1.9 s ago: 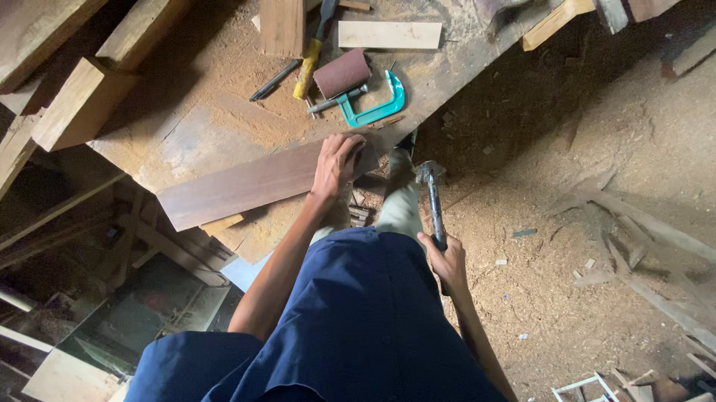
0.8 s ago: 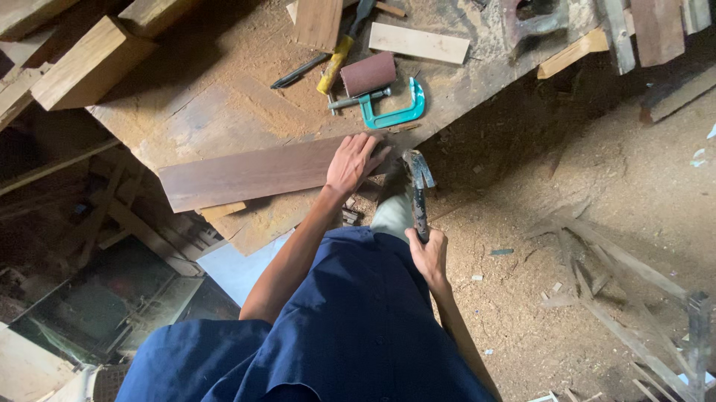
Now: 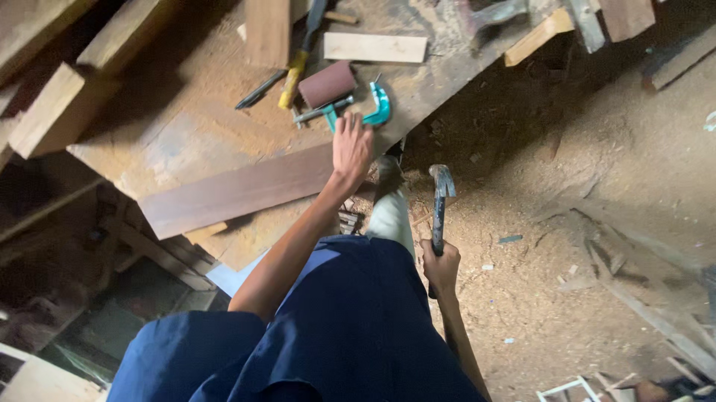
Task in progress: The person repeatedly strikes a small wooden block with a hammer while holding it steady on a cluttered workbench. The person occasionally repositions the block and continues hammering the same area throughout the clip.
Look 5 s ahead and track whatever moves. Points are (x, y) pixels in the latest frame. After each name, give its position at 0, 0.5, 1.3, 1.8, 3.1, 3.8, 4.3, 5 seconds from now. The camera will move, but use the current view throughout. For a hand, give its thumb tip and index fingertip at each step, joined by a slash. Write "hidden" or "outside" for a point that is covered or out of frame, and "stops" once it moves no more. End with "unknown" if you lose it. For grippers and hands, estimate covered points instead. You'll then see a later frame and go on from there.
claw hammer: (440, 208) (445, 195) (408, 191) (406, 201) (391, 196) (387, 193) stops
left hand: (367, 137)/(362, 130) (365, 143)/(360, 134) (346, 146)/(346, 136) (336, 152)/(340, 141) (340, 164)/(346, 155) (342, 163)/(344, 154) (343, 161)/(344, 151) (345, 165)/(343, 148)
right hand: (424, 240)/(425, 254) (432, 228)/(435, 244) (402, 229)/(411, 243) (396, 238)/(400, 247) (386, 235)/(394, 247) (381, 231)/(389, 248) (381, 224)/(391, 240) (380, 224)/(391, 241)

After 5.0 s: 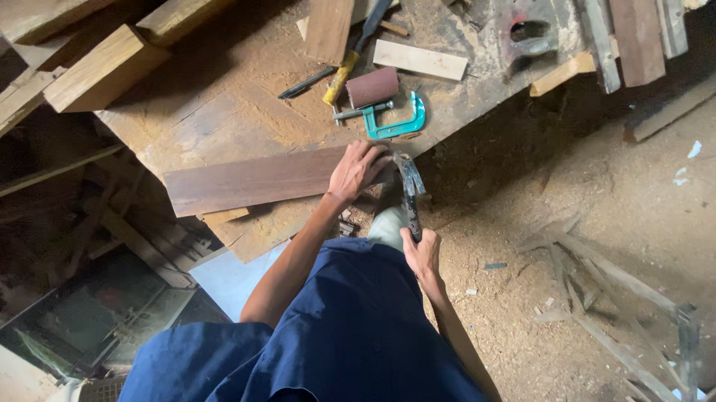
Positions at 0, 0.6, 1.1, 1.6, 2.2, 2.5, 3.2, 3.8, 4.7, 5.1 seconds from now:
claw hammer: (409, 195) (410, 194) (408, 192) (406, 190) (412, 192) (407, 190) (414, 188) (425, 178) (434, 172) (437, 173)
long dark brown wooden board: (279, 179) (277, 177) (277, 174) (276, 174) (277, 174) (277, 173) (268, 168) (264, 172) stops
left hand: (385, 164)/(386, 148) (385, 159)/(390, 134) (382, 162)/(388, 135) (383, 160)/(389, 135) (383, 159)/(388, 133) (384, 158)/(388, 132) (382, 151)/(362, 136) (381, 152)/(360, 143) (383, 148)/(361, 137) (384, 146)/(361, 138)
right hand: (405, 227)/(412, 245) (404, 226)/(412, 243) (403, 224)/(412, 242) (403, 223)/(410, 241) (405, 223)/(412, 239) (404, 222)/(411, 240) (412, 219)/(423, 234) (429, 210)/(438, 219) (433, 204)/(440, 213) (435, 203)/(445, 215)

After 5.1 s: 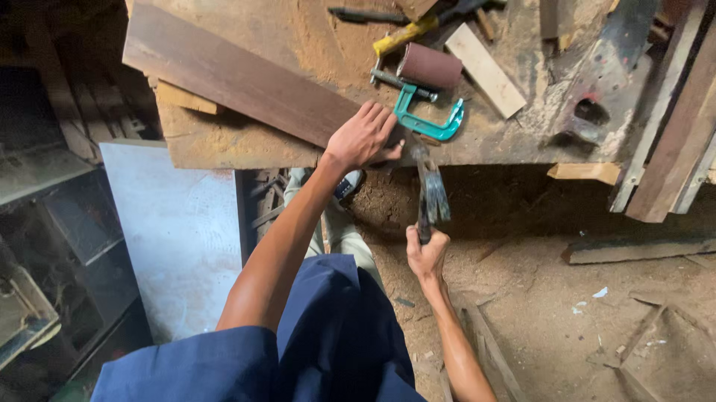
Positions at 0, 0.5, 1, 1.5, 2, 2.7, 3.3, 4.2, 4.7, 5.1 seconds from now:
claw hammer: (428, 201) (416, 192) (428, 198) (414, 190) (418, 219) (409, 195) (423, 197) (429, 198) (412, 188) (416, 184)
left hand: (401, 145)/(383, 124) (399, 149)/(384, 121) (390, 139)/(385, 115) (399, 156)/(385, 117) (405, 149)/(392, 106) (397, 144)/(386, 113) (397, 144)/(383, 108) (392, 137)/(387, 106) (393, 142)/(383, 115) (395, 143)/(380, 111)
right hand: (411, 228)/(413, 244) (407, 225)/(410, 241) (409, 230)/(410, 243) (405, 230)/(407, 239) (399, 248)/(401, 263) (397, 223)/(399, 242) (410, 226)/(412, 246) (411, 231)/(412, 246) (406, 224)/(408, 244) (405, 224)/(406, 242)

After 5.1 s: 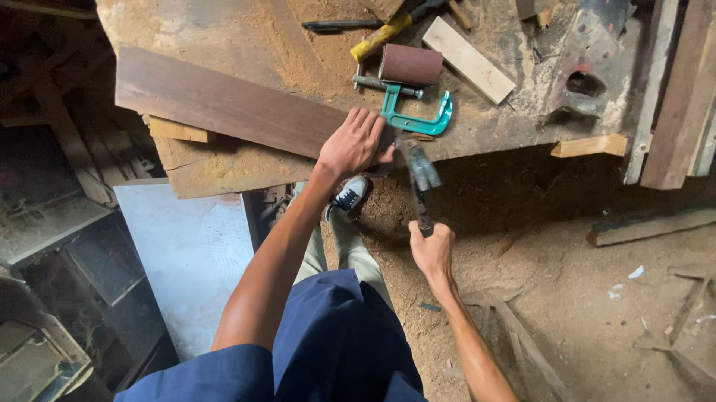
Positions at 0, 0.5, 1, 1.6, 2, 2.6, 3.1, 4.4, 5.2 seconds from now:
claw hammer: (421, 185) (442, 207) (418, 188) (423, 197) (417, 191) (466, 221) (429, 215) (436, 207) (496, 217)
long dark brown wooden board: (254, 111) (255, 111) (255, 110) (255, 112) (254, 110) (256, 110) (252, 108) (275, 109) (294, 128)
left hand: (394, 148)/(375, 121) (395, 150)/(376, 122) (385, 142)/(380, 115) (349, 173)/(358, 104) (349, 174)/(357, 106) (350, 173)/(358, 105) (345, 169)/(358, 100) (375, 170)/(383, 101) (481, 131)/(486, 117)
right hand: (416, 226)/(420, 243) (420, 233)/(422, 247) (415, 228)/(417, 242) (409, 232)/(411, 249) (402, 229)/(404, 244) (419, 236)/(417, 249) (396, 224)/(396, 235) (427, 242)/(429, 249) (485, 247)/(481, 256)

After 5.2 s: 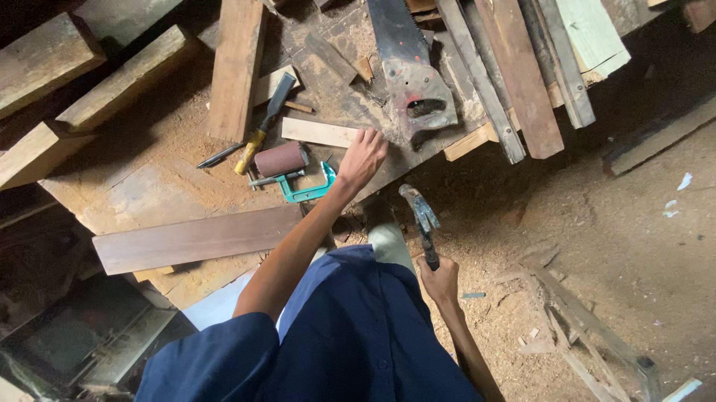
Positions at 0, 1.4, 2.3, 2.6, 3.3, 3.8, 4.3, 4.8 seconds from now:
claw hammer: (424, 226) (343, 278) (344, 273) (336, 253) (321, 248) stops
long dark brown wooden board: (213, 239) (193, 246) (192, 244) (195, 242) (195, 239) (190, 241) stops
left hand: (378, 156)/(379, 141) (278, 218)/(282, 211) (283, 227)/(285, 220) (284, 224)/(288, 217) (287, 229)/(288, 214) (288, 225)/(285, 217) (290, 223)/(274, 199) (288, 224)/(275, 203)
right hand: (421, 258)/(423, 267) (340, 306)/(349, 312) (342, 306)/(349, 321) (333, 285)/(342, 301) (321, 279)/(331, 291) (325, 280)/(333, 297) (322, 279)/(330, 292) (329, 276)/(331, 291)

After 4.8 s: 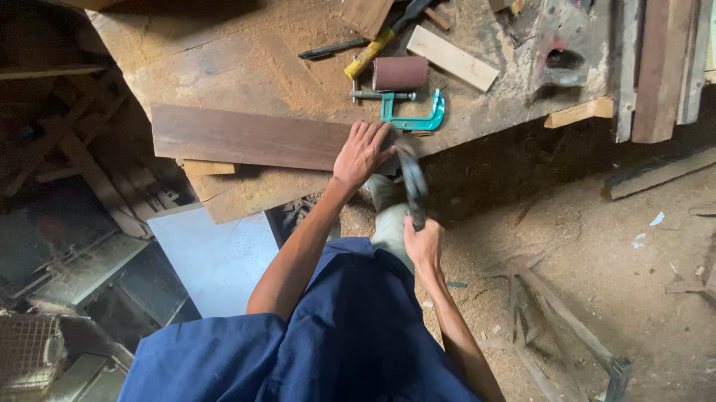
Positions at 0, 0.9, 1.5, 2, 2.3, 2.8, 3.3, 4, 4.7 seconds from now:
claw hammer: (414, 186) (436, 191) (416, 182) (437, 191) (427, 182) (433, 193) (426, 186) (431, 171) (449, 185)
long dark brown wooden board: (275, 141) (276, 142) (273, 141) (275, 140) (274, 140) (277, 138) (274, 139) (272, 136) (260, 133)
left hand: (394, 150)/(386, 123) (397, 149)/(387, 122) (395, 147)/(386, 121) (397, 146)/(385, 122) (397, 147)/(386, 119) (397, 147)/(386, 120) (377, 175)/(380, 113) (379, 175)/(378, 109) (380, 168)/(375, 102)
right hand: (412, 218)/(411, 235) (417, 216)/(417, 229) (412, 219)/(412, 234) (420, 218)/(418, 232) (414, 214)/(416, 230) (417, 218)/(415, 233) (418, 217)/(421, 231) (419, 214)/(422, 227) (423, 214)/(432, 232)

